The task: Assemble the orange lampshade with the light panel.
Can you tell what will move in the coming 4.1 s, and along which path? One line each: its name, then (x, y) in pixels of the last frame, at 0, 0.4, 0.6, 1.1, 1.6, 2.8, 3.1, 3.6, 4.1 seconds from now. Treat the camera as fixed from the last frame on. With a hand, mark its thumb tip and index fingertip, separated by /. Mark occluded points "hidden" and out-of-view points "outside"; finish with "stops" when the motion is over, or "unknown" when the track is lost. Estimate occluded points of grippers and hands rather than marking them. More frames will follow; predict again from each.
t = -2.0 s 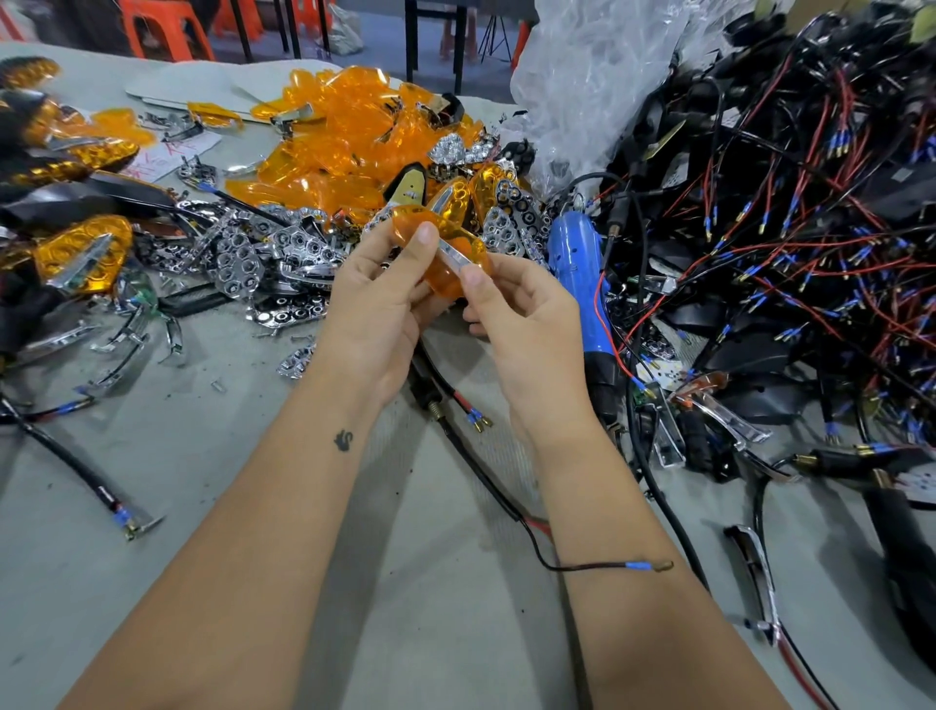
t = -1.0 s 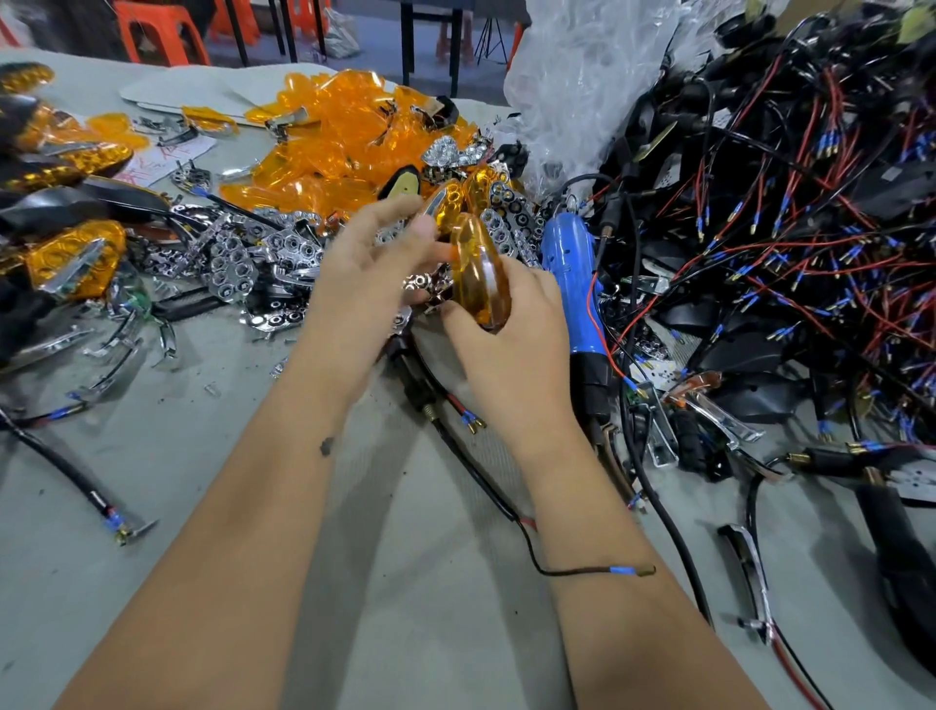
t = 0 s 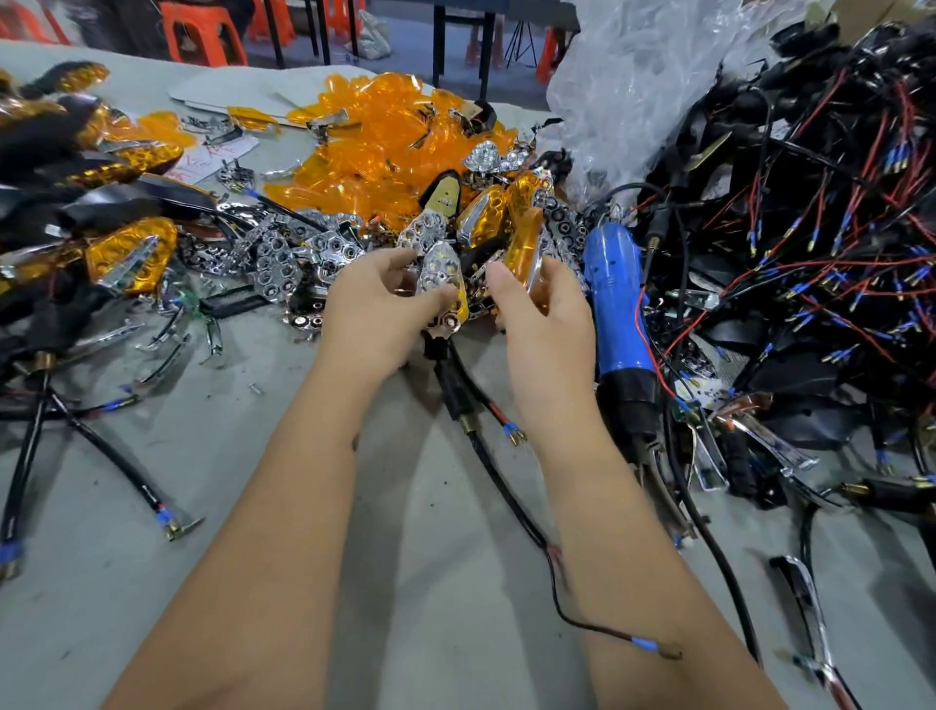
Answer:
orange lampshade with chrome trim: (522, 255) (537, 254) (529, 253) (483, 276) (474, 280) (419, 286) (417, 298) (444, 269) (462, 280)
black wired lamp housing with chrome light panel: (439, 287) (434, 290) (432, 296) (452, 311) (451, 312) (411, 309) (407, 309) (424, 276) (446, 289)
left hand: (455, 284)/(411, 247) (438, 253)/(450, 246) (442, 258)/(441, 249) (441, 255)/(471, 254) (458, 254)/(478, 245) (377, 239)/(406, 273) (368, 241)/(400, 268) (370, 254)/(387, 288) (403, 220)/(444, 278)
right hand: (489, 262)/(491, 266) (509, 259)/(507, 248) (508, 263)/(501, 274) (465, 289)/(476, 239) (458, 297)/(472, 236) (389, 315)/(415, 286) (379, 314)/(398, 288) (399, 286)/(451, 298) (414, 291)/(482, 365)

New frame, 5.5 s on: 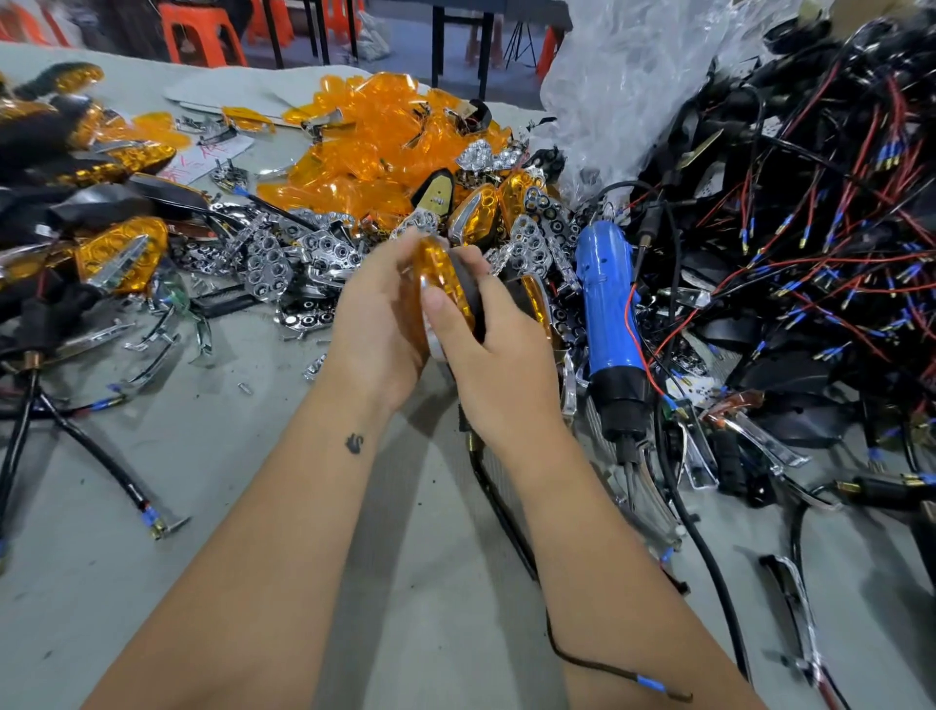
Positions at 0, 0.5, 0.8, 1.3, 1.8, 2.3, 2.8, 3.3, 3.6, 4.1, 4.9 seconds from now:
orange lampshade with chrome trim: (439, 287) (414, 293) (404, 308) (416, 296) (413, 303) (478, 285) (453, 292) (380, 289) (341, 287) (281, 285) hidden
black wired lamp housing with chrome light panel: (467, 291) (438, 298) (432, 305) (439, 296) (437, 293) (455, 299) (437, 298) (457, 290) (339, 269) (311, 266) (315, 241)
left hand: (423, 231)/(450, 253) (398, 223)/(431, 269) (368, 225)/(413, 268) (398, 221)/(453, 278) (388, 212)/(446, 266) (435, 242)/(492, 241) (431, 226)/(427, 275) (463, 237)/(504, 259) (308, 195)/(355, 224) (284, 214)/(334, 229) (286, 176)/(321, 196)
right hand: (428, 286)/(439, 264) (404, 302)/(453, 364) (373, 316)/(421, 320) (397, 297)/(449, 334) (393, 303)/(436, 279) (487, 252)/(422, 301) (413, 290)/(457, 365) (473, 267)/(415, 298) (494, 268)/(486, 325) (435, 327)/(416, 309) (490, 274)/(485, 271)

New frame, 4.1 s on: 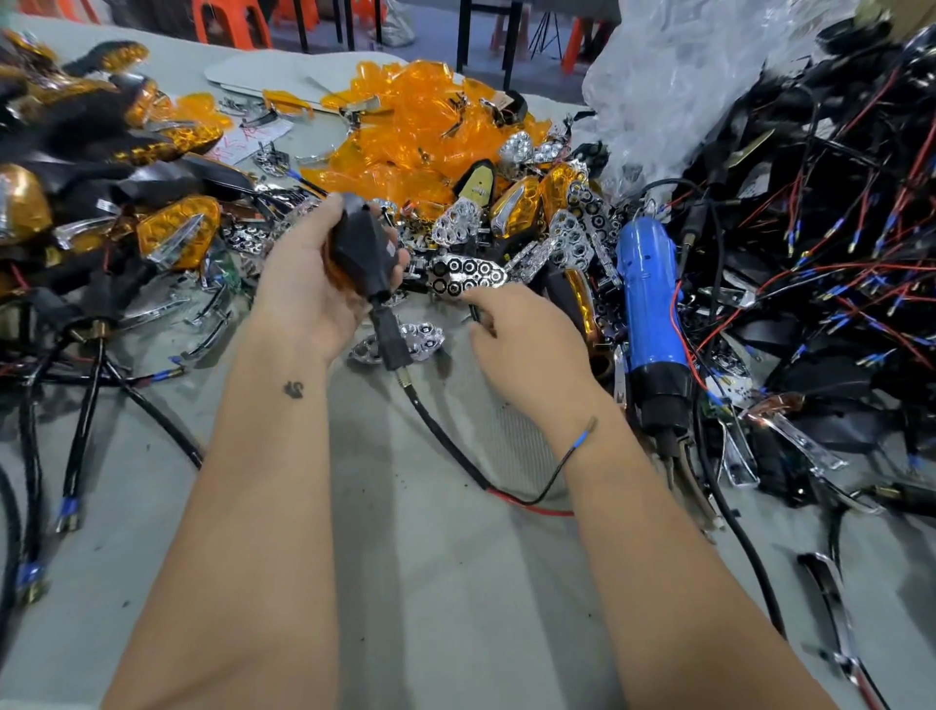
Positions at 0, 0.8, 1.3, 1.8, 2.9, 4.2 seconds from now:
orange lampshade with chrome trim: (333, 268) hidden hidden hidden hidden (465, 298)
black wired lamp housing with chrome light panel: (363, 250) (373, 226) (508, 293) (505, 297) (503, 304) (488, 288)
left hand: (341, 199)/(386, 216) (351, 162)/(382, 183) (507, 246)/(527, 256) (498, 247)/(543, 279) (492, 252)/(536, 300) (475, 237)/(480, 257)
right hand: (478, 316)/(458, 298) (538, 266)/(537, 263) (539, 280)/(533, 267) (535, 274)/(543, 264) (532, 283)/(527, 267) (627, 319)/(686, 298)

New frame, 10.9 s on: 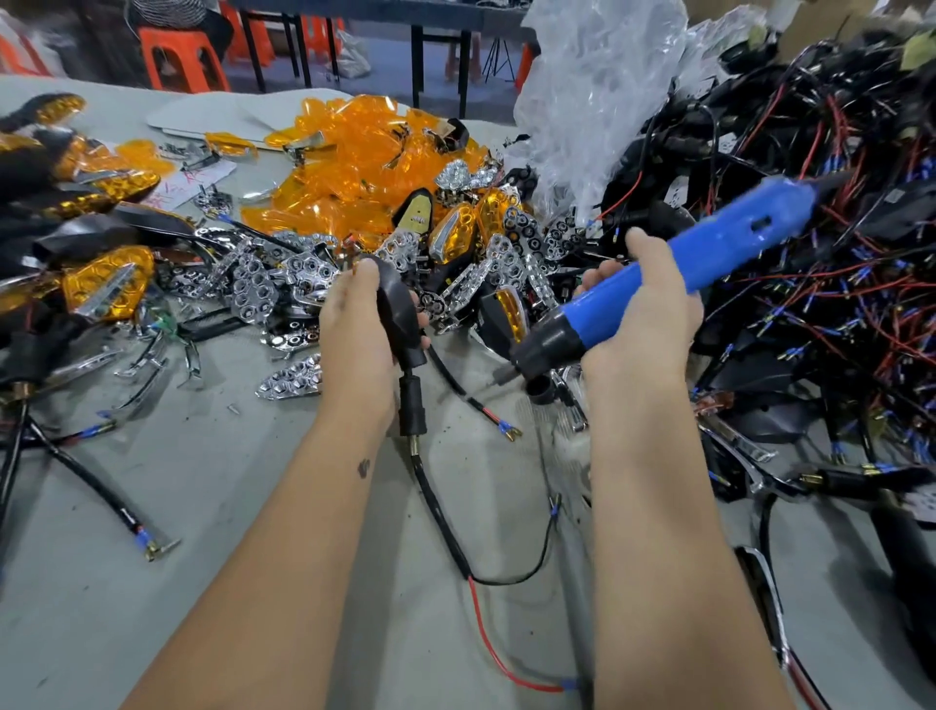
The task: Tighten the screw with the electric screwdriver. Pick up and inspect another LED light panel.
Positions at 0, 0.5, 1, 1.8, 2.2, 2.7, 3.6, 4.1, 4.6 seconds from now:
orange lampshade with chrome trim: hidden (397, 306) (429, 297) (391, 305) (420, 231) (92, 185) hidden hidden hidden
black wired lamp housing with chrome light panel: (398, 312) (421, 309) (442, 333) (417, 309) (397, 302) (38, 214) hidden hidden hidden
blue electric screwdriver: (665, 278) (579, 259) (580, 311) stops
left hand: (365, 264)/(386, 275) (395, 265)/(433, 273) (426, 275)/(438, 270) (360, 253)/(404, 250) (396, 244)/(435, 290) (79, 234)/(76, 268) (469, 328)/(469, 305) (442, 322)/(473, 292) (474, 338)/(507, 324)
right hand: (617, 233)/(634, 249) (545, 264)/(584, 246) (441, 236)/(459, 291) (374, 310)/(379, 292) (400, 216)/(388, 246) (185, 301)/(165, 323) (496, 338)/(491, 312) (486, 342)/(470, 311) (634, 325)/(684, 302)

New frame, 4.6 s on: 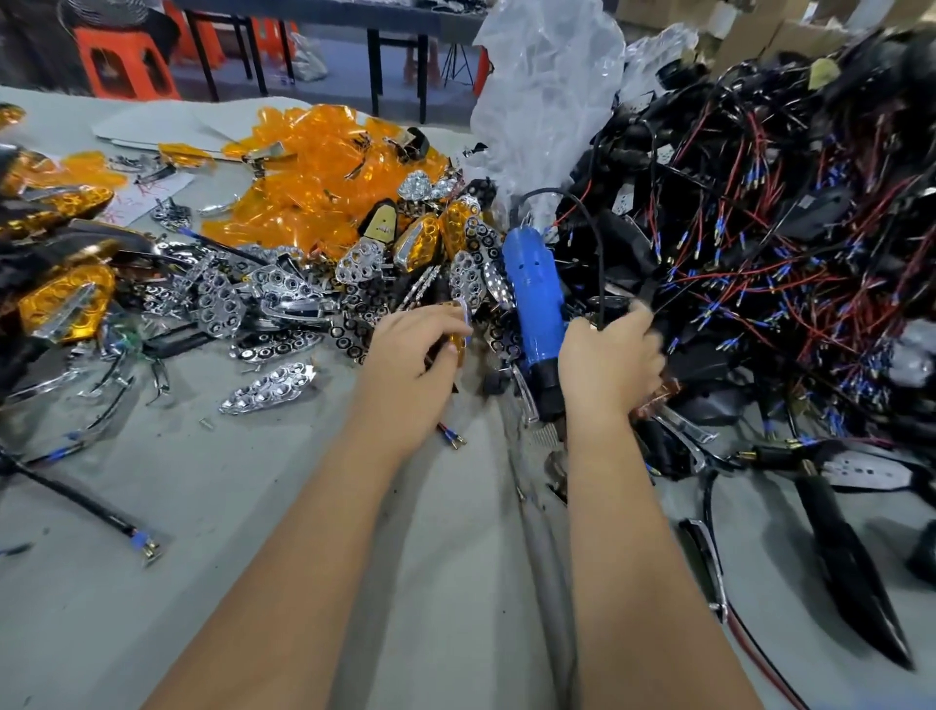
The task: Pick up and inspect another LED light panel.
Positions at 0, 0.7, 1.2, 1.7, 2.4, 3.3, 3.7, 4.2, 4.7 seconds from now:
black wired lamp housing with white LED panel: hidden (678, 246) (678, 246) (638, 266) (647, 299) (349, 248) (369, 271) (413, 300) (425, 309)
left hand: (443, 344)/(473, 329) (448, 349)/(482, 342) (437, 330)/(471, 324) (435, 294)/(458, 340) (468, 339)/(492, 339) (358, 272)/(384, 293) (384, 287)/(391, 274) (415, 314)/(424, 319) (415, 319)/(427, 324)
right hand: (590, 325)/(634, 302) (513, 285)/(508, 265) (506, 290)/(490, 263) (447, 335)/(428, 341) (602, 281)/(586, 278) (380, 332)/(375, 313) (385, 334)/(388, 332) (430, 306)/(420, 265) (442, 304)/(440, 292)

